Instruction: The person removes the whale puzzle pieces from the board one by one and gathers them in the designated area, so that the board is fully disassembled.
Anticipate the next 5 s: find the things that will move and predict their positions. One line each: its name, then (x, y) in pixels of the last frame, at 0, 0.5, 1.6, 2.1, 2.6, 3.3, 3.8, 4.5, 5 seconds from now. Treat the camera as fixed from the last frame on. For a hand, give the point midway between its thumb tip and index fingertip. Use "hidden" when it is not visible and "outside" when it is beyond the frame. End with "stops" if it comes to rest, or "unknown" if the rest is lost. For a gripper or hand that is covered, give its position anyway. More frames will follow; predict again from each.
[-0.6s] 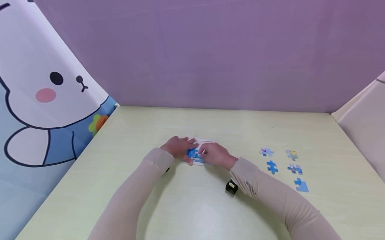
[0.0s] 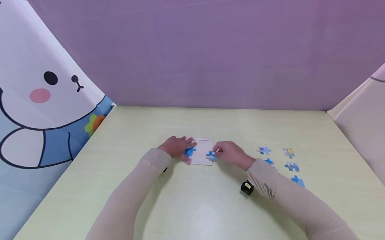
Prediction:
blue bottom-edge puzzle piece: (212, 156) (227, 156) (260, 167) (267, 172) (270, 175) (274, 181) stops
right hand: (213, 154) (228, 154) (262, 166) (270, 171) unknown

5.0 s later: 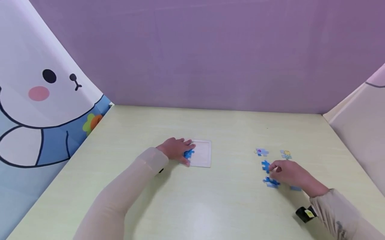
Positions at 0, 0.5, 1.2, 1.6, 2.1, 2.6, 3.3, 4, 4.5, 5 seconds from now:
light blue sky corner puzzle piece: hidden (189, 145) (189, 145) (189, 145) (189, 145) (189, 145) (191, 145) (190, 144) (192, 144) (201, 146)
left hand: (191, 155) (187, 163) stops
right hand: (268, 174) (254, 169) (242, 160) (234, 155) (215, 151) (201, 148) (194, 149) (194, 150) (196, 147) (203, 149)

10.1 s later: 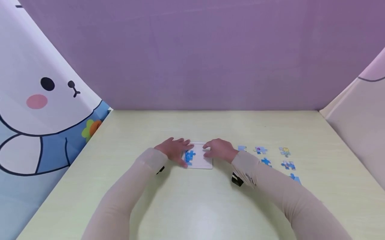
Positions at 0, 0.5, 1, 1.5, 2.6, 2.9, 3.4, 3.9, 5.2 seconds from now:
blue side-edge whale puzzle piece: (190, 155) (189, 154) (190, 154) (189, 153) (211, 149) (225, 149) (238, 150) (246, 156) (245, 163)
right hand: (202, 153) (190, 154) (190, 154) (191, 152) (211, 148) (225, 147) (239, 148) (249, 153) (246, 161)

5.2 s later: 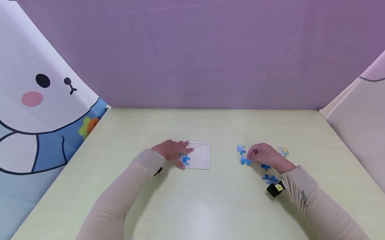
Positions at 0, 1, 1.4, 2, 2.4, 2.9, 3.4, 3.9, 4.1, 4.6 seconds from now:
right hand: (246, 159) (246, 160) (245, 160) (243, 163) (229, 157) (207, 159) (192, 162) (186, 162) stops

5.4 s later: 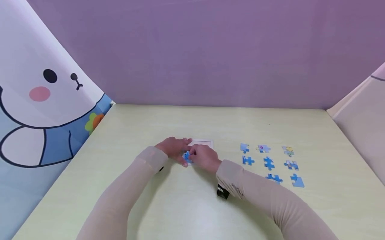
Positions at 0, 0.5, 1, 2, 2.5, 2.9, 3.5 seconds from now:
blue water corner puzzle piece: (187, 157) (189, 157) (205, 161) (241, 169) (251, 174) stops
right hand: (188, 158) (191, 158) (206, 162) (243, 169) (254, 173) stops

